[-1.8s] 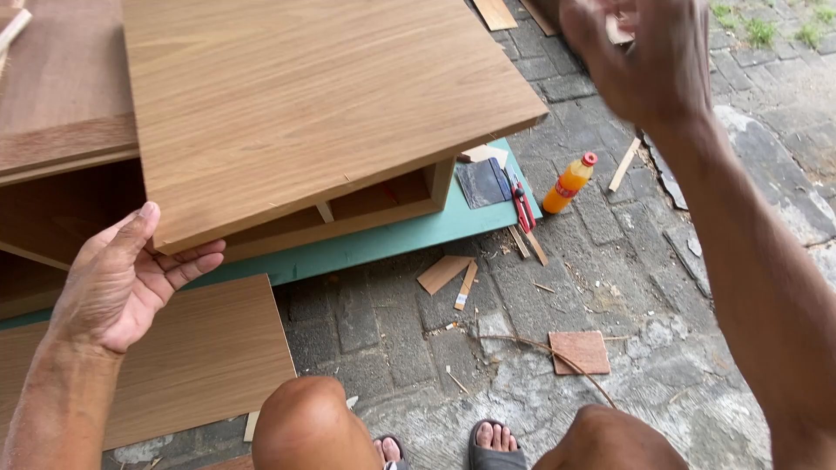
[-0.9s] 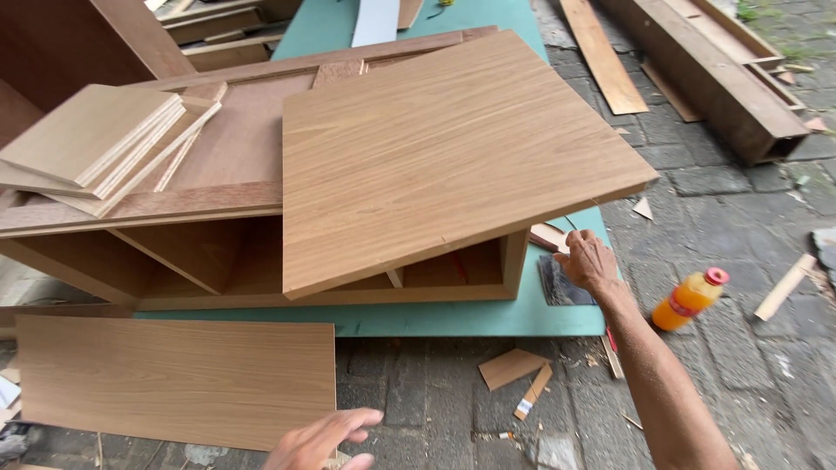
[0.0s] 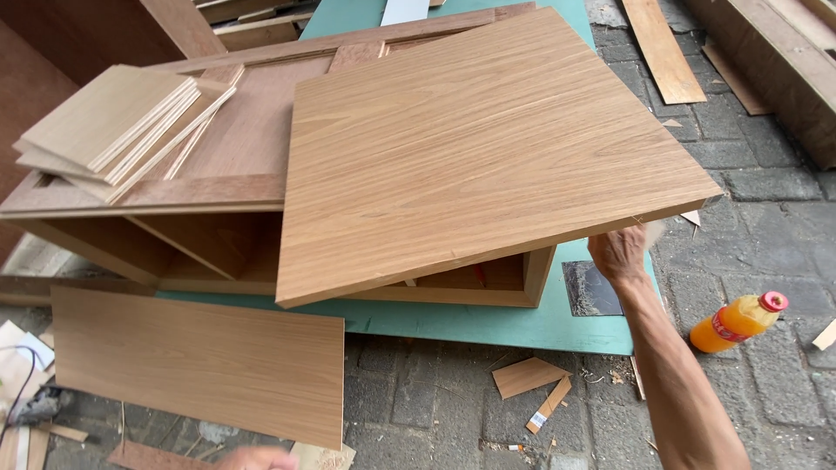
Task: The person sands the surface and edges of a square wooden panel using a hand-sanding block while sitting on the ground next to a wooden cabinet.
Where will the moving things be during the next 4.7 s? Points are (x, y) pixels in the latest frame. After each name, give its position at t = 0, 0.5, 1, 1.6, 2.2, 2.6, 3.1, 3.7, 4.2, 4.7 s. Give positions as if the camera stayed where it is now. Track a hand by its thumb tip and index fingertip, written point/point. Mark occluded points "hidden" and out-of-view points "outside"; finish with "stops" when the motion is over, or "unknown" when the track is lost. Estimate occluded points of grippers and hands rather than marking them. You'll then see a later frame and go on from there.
wooden sanding block with dark red sandpaper: hidden hidden (431, 426) (399, 294) (351, 352) (482, 271) (577, 238) (680, 180) (670, 206) (611, 302)
left hand: outside/(303, 463) outside/(507, 364) (262, 439)/(323, 331) (401, 137)/(408, 107) (389, 137)/(398, 106) (387, 133)/(395, 107) (380, 124)/(388, 96) (381, 132)/(389, 101) (383, 130)/(388, 101) (362, 124)/(361, 91)

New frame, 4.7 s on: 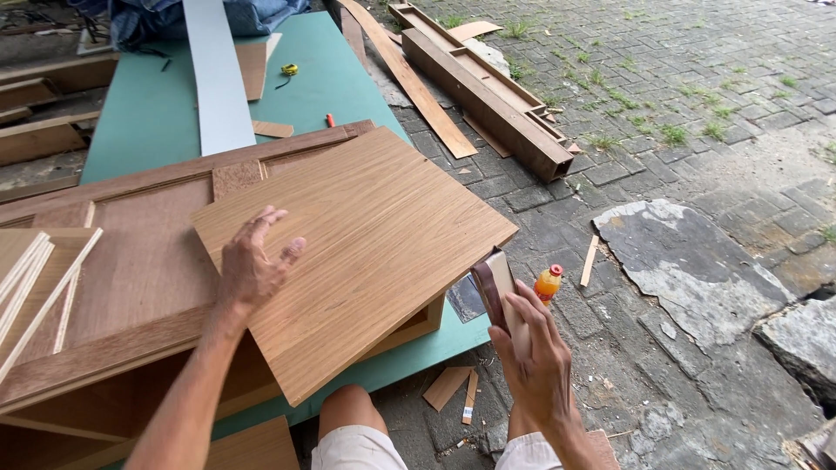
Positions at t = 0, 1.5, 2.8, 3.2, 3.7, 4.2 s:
wooden sanding block with dark red sandpaper: (504, 303) (449, 430) (473, 452) (438, 424) (430, 449) (418, 408)
left hand: (307, 242)/(288, 215) (437, 445)/(436, 394) (445, 410)/(443, 395) (454, 428)/(441, 402) (428, 448)/(419, 423) (343, 439)/(327, 396)
right hand: (494, 328)/(510, 294) outside/(449, 424) (491, 429)/(471, 401) (463, 461)/(449, 434) outside/(445, 427) (434, 457)/(415, 424)

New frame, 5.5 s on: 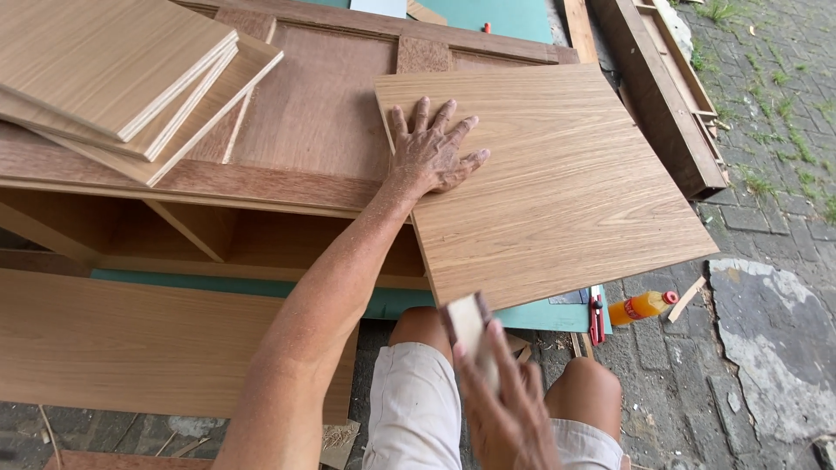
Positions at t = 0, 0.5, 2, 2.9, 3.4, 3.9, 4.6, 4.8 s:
wooden sanding block with dark red sandpaper: (473, 339) (574, 267) (701, 244) (507, 306) (652, 247) (724, 240) (514, 297) (614, 267)
right hand: (477, 374)/(470, 336) (565, 312)/(557, 281) (693, 282)/(689, 260) (547, 350)/(532, 309) (641, 274)/(636, 255) (688, 273)/(696, 252) (539, 323)/(538, 298) (572, 310)/(579, 287)

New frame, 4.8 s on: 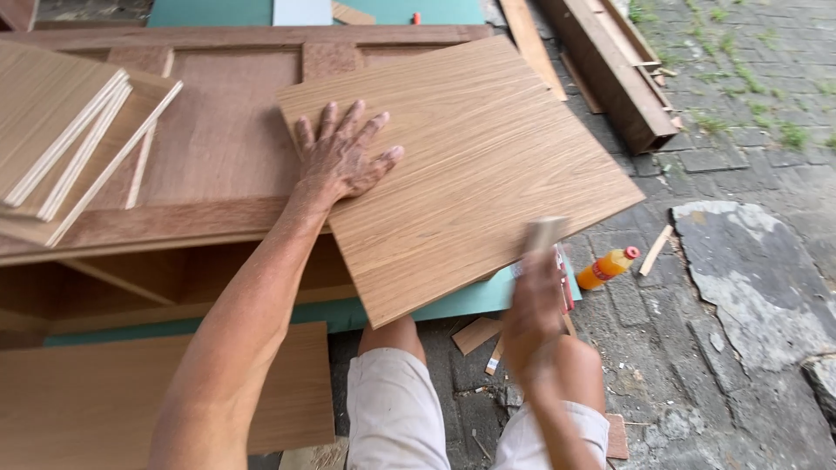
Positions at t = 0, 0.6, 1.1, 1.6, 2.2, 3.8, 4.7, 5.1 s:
wooden sanding block with dark red sandpaper: (541, 243) (427, 302) (615, 312) (523, 375) (523, 393) hidden (345, 143) (362, 151)
red utility knife: (564, 283) (564, 283) (564, 283) (564, 283) (564, 283) (564, 283) (640, 334) (659, 227)
left hand: (400, 147)/(385, 113) (392, 155)/(378, 123) (426, 202)/(407, 174) (510, 338)/(515, 274) (486, 409)/(456, 355) unknown
right hand: (509, 293)/(510, 269) (474, 338)/(452, 316) (615, 311)/(618, 285) (529, 365)/(523, 343) (528, 397)/(522, 363) (586, 329)/(585, 327) (644, 310)/(630, 309) (652, 238)/(660, 250)

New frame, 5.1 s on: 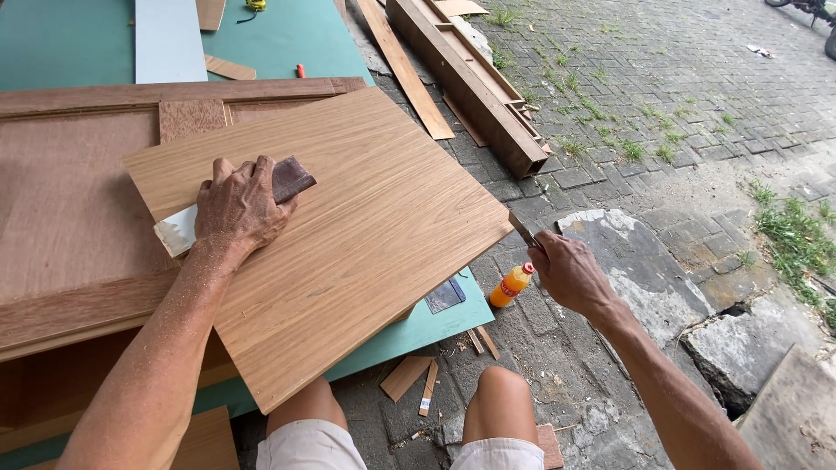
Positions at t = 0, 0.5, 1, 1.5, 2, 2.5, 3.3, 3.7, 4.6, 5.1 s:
wooden sanding block with dark red sandpaper: (235, 206) (239, 205) (248, 205) (252, 202) (260, 199) (265, 196) (264, 196) (250, 201) (225, 208) (223, 205)
red utility knife: (533, 243) (436, 312) (435, 321) (410, 335) (316, 409) (324, 445) (334, 442) (395, 385) (511, 291) (548, 265)
left hand: (296, 196)/(267, 175) (303, 197)/(267, 174) (306, 194)/(272, 172) (309, 192)/(274, 165) (316, 191)/(281, 162) (318, 193)/(284, 165) (319, 192)/(284, 165) (309, 197)/(275, 165) (293, 198)/(258, 176) (290, 197)/(255, 171)
right hand: (531, 253)/(540, 262) (447, 326)/(443, 313) (442, 336)/(439, 336) (428, 356)/(420, 348) (339, 422)/(342, 410) (319, 452)/(334, 445) (338, 427)/(336, 455) (388, 379)/(376, 378) (494, 280)/(481, 279) (525, 255)/(514, 253)

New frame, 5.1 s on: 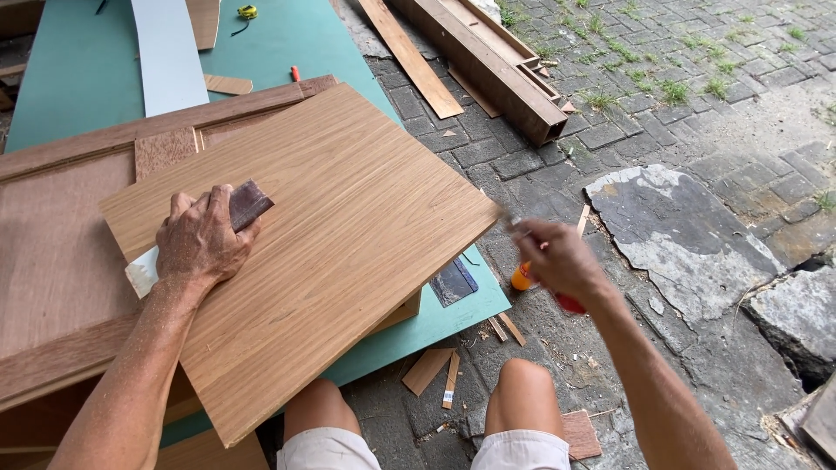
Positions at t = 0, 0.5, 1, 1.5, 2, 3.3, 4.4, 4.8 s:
wooden sanding block with dark red sandpaper: (200, 239) (213, 233) (226, 228) (210, 234) (215, 231) (456, 289) (403, 308) (445, 264)
red utility knife: (538, 258) (466, 274) outside (471, 379) (431, 313) stops
left hand: (264, 220)/(229, 199) (275, 213)/(240, 202) (278, 217)/(244, 192) (266, 220)/(233, 197) (271, 218)/(234, 192) (290, 416)/(262, 403) (273, 242)/(258, 208) (262, 249)/(250, 215)
right hand: (519, 247)/(509, 245) (472, 286)/(483, 294) outside (468, 359)/(464, 349) (448, 308)/(459, 289) (462, 322)/(448, 281) (402, 357)/(387, 321) (441, 302)/(436, 274)

